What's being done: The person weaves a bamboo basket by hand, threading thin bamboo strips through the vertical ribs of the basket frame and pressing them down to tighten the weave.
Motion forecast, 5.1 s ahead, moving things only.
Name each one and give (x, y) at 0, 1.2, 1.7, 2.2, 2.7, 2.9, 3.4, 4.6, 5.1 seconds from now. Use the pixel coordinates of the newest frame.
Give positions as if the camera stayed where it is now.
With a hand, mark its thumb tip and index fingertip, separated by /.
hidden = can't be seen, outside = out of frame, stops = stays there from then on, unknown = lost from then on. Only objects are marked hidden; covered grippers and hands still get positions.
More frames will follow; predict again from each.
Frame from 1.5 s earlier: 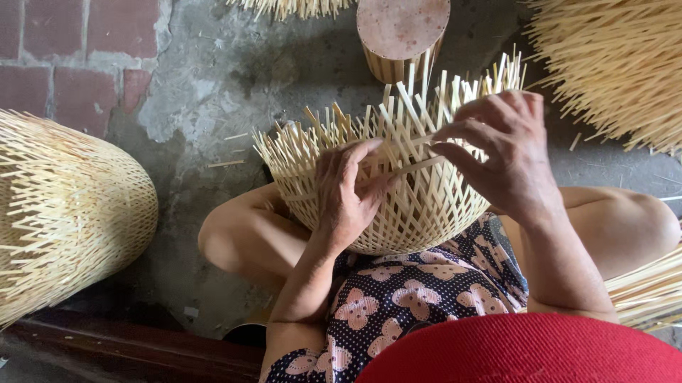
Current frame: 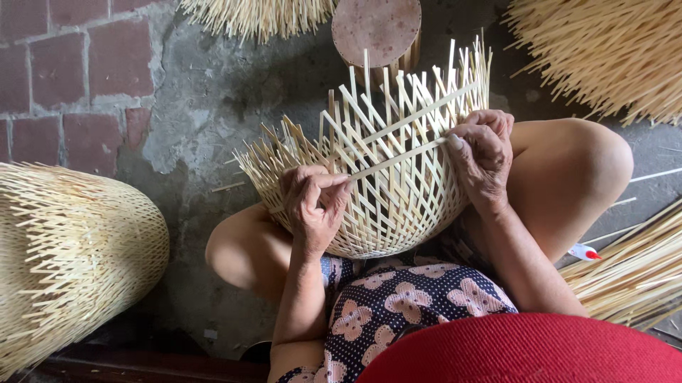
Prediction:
unfinished woven bamboo basket: (378, 176) (376, 174) (382, 174) (384, 166) (388, 164) (403, 159) (402, 163) (405, 167) (406, 172)
thin bamboo weaving strip: (416, 115) (415, 109) (425, 113) (386, 128) (398, 138) (398, 138) (382, 145) (384, 149) (389, 141)
left hand: (354, 182)/(339, 179) (349, 178)/(336, 180) (350, 177)/(338, 180) (252, 191)/(254, 183) (184, 221)/(177, 213) (225, 206)/(212, 197) (363, 189)/(319, 165) (375, 191)/(316, 160) (343, 170)/(324, 156)
right hand: (447, 138)/(451, 136) (419, 145)/(416, 131) (432, 128)/(429, 121) (509, 107)/(516, 100) (509, 124)/(513, 120) (500, 124)/(501, 118) (410, 137)/(419, 119) (410, 142)/(415, 133) (412, 146)/(420, 137)

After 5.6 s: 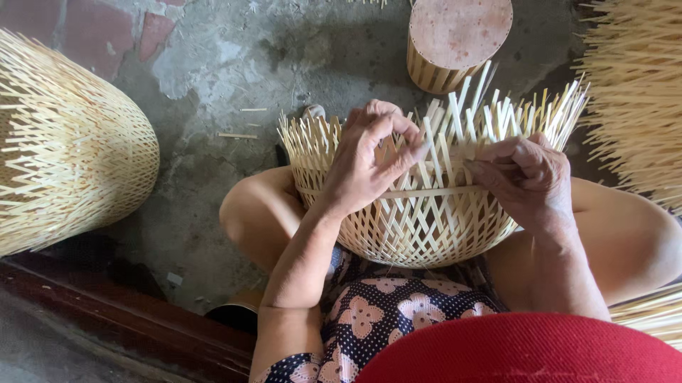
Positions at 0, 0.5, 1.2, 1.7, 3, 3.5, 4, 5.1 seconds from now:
thin bamboo weaving strip: (469, 154) (470, 152) (478, 150) (481, 146) (509, 153) (483, 190) (507, 180) (515, 158)
left hand: (423, 153)/(409, 144) (421, 158)/(406, 146) (412, 142)/(401, 126) (400, 165)/(395, 146) (424, 175)/(414, 155) (424, 176)/(418, 159) (430, 180)/(428, 159) (437, 184)/(431, 161)
right hand: (472, 166)/(484, 159) (469, 165)/(484, 162) (464, 167)/(483, 163) (461, 161)/(470, 143) (440, 173)/(434, 176) (447, 170)/(452, 156) (450, 169)/(448, 142) (467, 164)/(474, 146)

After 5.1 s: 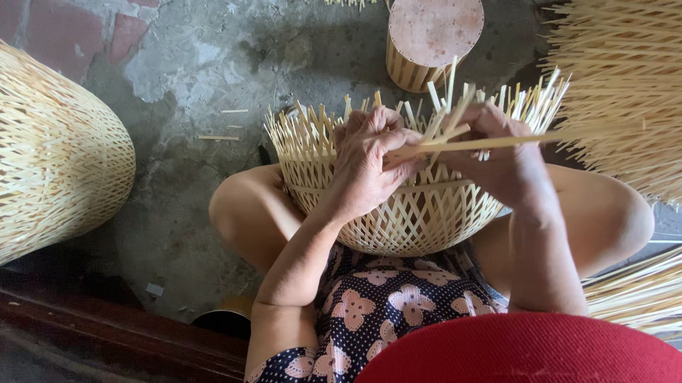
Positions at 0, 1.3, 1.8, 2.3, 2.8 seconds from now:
thin bamboo weaving strip: (501, 141) (484, 157) (469, 160) (464, 144) (463, 142)
left hand: (424, 172)/(419, 148) (398, 148)/(397, 141) (402, 151)/(396, 142) (397, 151)/(396, 145) (407, 140)/(405, 131)
right hand: (451, 153)/(458, 135) (444, 142)/(444, 123) (436, 144)/(446, 146) (443, 138)/(468, 125) (455, 146)/(459, 144)

